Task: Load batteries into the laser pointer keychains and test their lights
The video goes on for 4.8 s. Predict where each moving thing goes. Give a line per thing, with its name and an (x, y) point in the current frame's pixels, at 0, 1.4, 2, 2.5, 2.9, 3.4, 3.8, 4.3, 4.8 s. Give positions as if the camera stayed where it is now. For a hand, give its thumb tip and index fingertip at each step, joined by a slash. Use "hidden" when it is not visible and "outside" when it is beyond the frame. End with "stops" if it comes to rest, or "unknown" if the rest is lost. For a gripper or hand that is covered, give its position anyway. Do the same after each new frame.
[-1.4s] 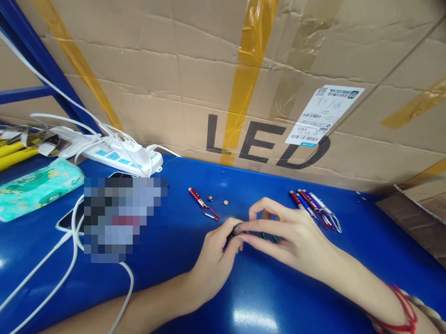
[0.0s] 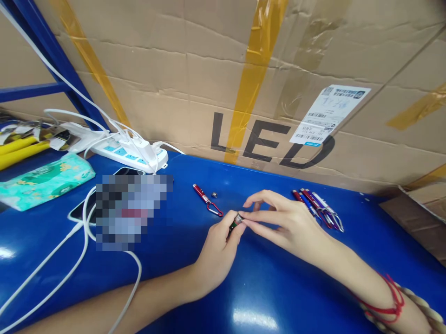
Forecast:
green laser pointer: (233, 225) (240, 224) (251, 237) (258, 250) (253, 237) (253, 244) (253, 233) (239, 220) (245, 235)
silver end cap: (214, 195) (256, 211) (262, 235) (267, 249) (261, 237) (260, 243) (260, 232) (251, 218) (256, 235)
left hand: (243, 221)/(239, 234) (244, 224)/(250, 231) (255, 238)/(258, 246) (258, 249)/(259, 257) (255, 236)/(258, 240) (253, 243)/(256, 247) (251, 231)/(252, 233) (243, 220)/(251, 219) (246, 234)/(245, 242)
right hand: (249, 223)/(241, 221) (256, 218)/(260, 214) (262, 236)/(269, 239) (263, 258)/(275, 259) (259, 244)/(268, 247) (256, 247)/(271, 267) (257, 234)/(265, 255) (256, 223)/(253, 215) (261, 232)/(260, 241)

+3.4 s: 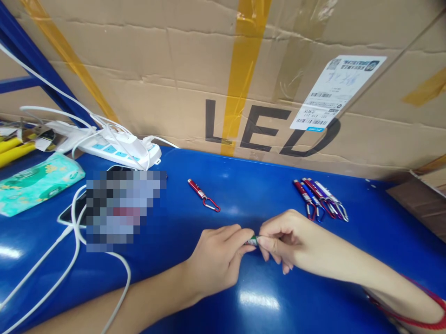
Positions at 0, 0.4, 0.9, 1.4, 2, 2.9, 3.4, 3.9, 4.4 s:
green laser pointer: (251, 241) (250, 231) (236, 217) (242, 232) (245, 230) (236, 220) (245, 236) (247, 236) (243, 229)
silver end cap: (257, 241) (257, 229) (249, 215) (254, 232) (252, 230) (247, 221) (254, 239) (253, 236) (251, 229)
left hand: (250, 242)/(254, 244) (248, 229)/(250, 229) (240, 217)/(248, 215) (243, 232)/(242, 240) (243, 229)/(244, 239) (244, 220)/(252, 221) (245, 236)/(245, 249) (243, 235)/(245, 246) (244, 232)/(244, 240)
right hand: (253, 246)/(270, 265) (253, 233)/(264, 253) (253, 220)/(250, 211) (258, 230)/(258, 239) (246, 232)/(255, 233) (261, 219)/(250, 217) (254, 232)/(257, 240) (254, 231)/(253, 237) (252, 227)/(254, 228)

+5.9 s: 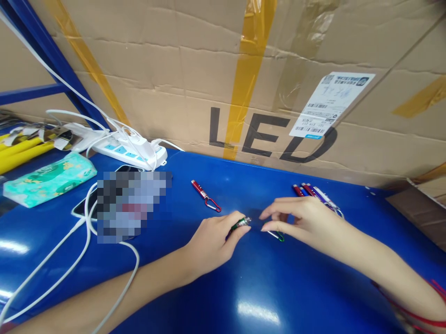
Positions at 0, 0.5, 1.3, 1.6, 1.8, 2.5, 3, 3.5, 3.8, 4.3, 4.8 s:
green laser pointer: (237, 225) (229, 216) (225, 215) (227, 218) (226, 218) (238, 222) (232, 215) (240, 224) (236, 216) (240, 214) (240, 228)
green carabiner clip: (276, 235) (265, 227) (251, 223) (249, 226) (248, 225) (253, 206) (250, 209) (249, 225) (249, 235) hidden hidden
silver end cap: (247, 220) (231, 205) (227, 203) (232, 207) (231, 206) (245, 219) (242, 213) (257, 226) hidden hidden hidden
left hand: (246, 225)/(245, 231) (241, 213)/(234, 224) (241, 214)/(231, 221) (240, 215)/(232, 224) (240, 215)/(231, 224) (242, 224)/(241, 233) (240, 215)/(241, 218) (236, 230)/(237, 218) (238, 216)/(235, 213) (241, 213)/(243, 211) (231, 209)/(242, 209)
right hand: (262, 228)/(260, 223) (270, 229)/(267, 228) (254, 230)/(250, 217) (251, 235)/(240, 224) (251, 235)/(243, 229) (259, 212)/(250, 214) (252, 223)/(242, 210) (240, 229)/(225, 218) (244, 221)/(246, 238) (242, 219)/(238, 225) (237, 233)/(234, 232)

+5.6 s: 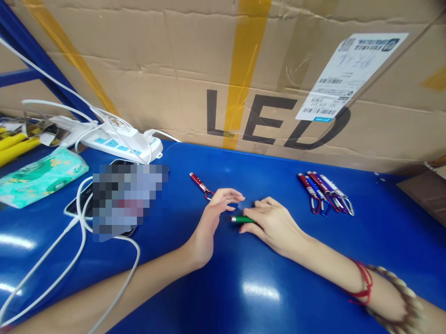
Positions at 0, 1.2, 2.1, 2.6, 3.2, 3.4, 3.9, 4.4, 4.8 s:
green laser pointer: (242, 220) (241, 218) (244, 218) (295, 177) stops
red laser pointer: (198, 182) (198, 182) (198, 182) (195, 177) (236, 205) (243, 209) (243, 206) (241, 219) (241, 216)
red carabiner clip with end cap: (209, 195) (209, 195) (209, 195) (233, 207) (261, 222) (263, 217) hidden hidden hidden
left hand: (229, 199)/(240, 196) (228, 201)/(241, 201) (228, 200)/(241, 199) (219, 197)/(232, 188) (228, 204)/(237, 200) (235, 207)/(243, 206) (243, 213)/(245, 191) (230, 196)/(241, 191) (228, 197)/(242, 194)
right hand: (238, 228)/(242, 223) (238, 225)/(244, 223) (238, 223)/(240, 220) (298, 181)/(300, 180) (257, 206)/(253, 191) (245, 215)/(242, 212) (245, 212)/(231, 204) (236, 223)/(227, 217) (239, 220)/(227, 213)

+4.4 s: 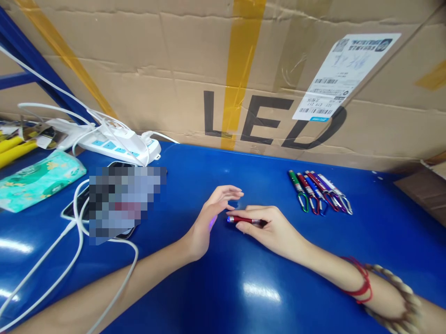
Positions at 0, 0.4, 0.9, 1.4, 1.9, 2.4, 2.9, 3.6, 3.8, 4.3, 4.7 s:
red laser pointer: (239, 220) (239, 217) (244, 218) (234, 200) (235, 207) (238, 206) (242, 216) (244, 228) (244, 229) (240, 213) (243, 220)
red carabiner clip with end cap: hidden hidden (261, 222) (257, 212) (264, 215) (261, 204) (266, 229) (262, 246) (259, 246) (250, 223) (263, 230)
left hand: (228, 197)/(239, 191) (225, 198)/(240, 194) (235, 203)/(240, 198) (228, 202)/(238, 203) (238, 205)/(240, 205) (240, 210)/(247, 210) (245, 216)/(251, 215) (247, 230)/(251, 231) (245, 228)/(247, 231) (241, 214)/(248, 215) (245, 219)/(247, 220)
right hand: (235, 224)/(225, 218) (237, 221)/(225, 214) (235, 223)/(227, 210) (249, 216)/(236, 190) (253, 207)/(252, 205) (257, 205)/(245, 200) (254, 213)/(256, 218) (255, 227)/(259, 242) (251, 227)/(263, 249) (248, 208)/(256, 232) (251, 221)/(260, 235)

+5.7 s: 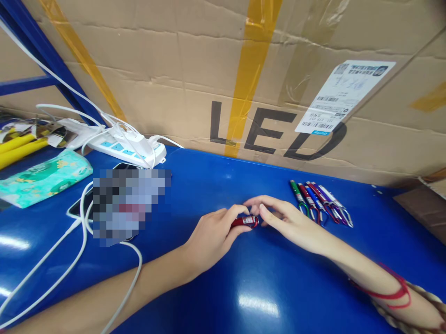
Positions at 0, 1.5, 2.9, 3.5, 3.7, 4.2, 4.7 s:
red laser pointer: (243, 221) (242, 218) (233, 215) (243, 215) (238, 217) hidden hidden
red carabiner clip with end cap: (260, 221) (311, 266) (269, 231) (261, 224) (264, 221) (256, 220) (252, 221)
left hand: (248, 225)/(248, 217) (243, 222)/(248, 213) (262, 227)/(261, 225) (257, 219)/(256, 228) (257, 219)/(253, 203) (248, 213)/(250, 218) (248, 217)/(252, 227)
right hand: (253, 208)/(244, 210) (320, 275)/(316, 270) (257, 237)/(245, 217) (263, 224)/(260, 225) (267, 219)/(260, 213) (263, 226)/(246, 214) (254, 230)/(251, 226)

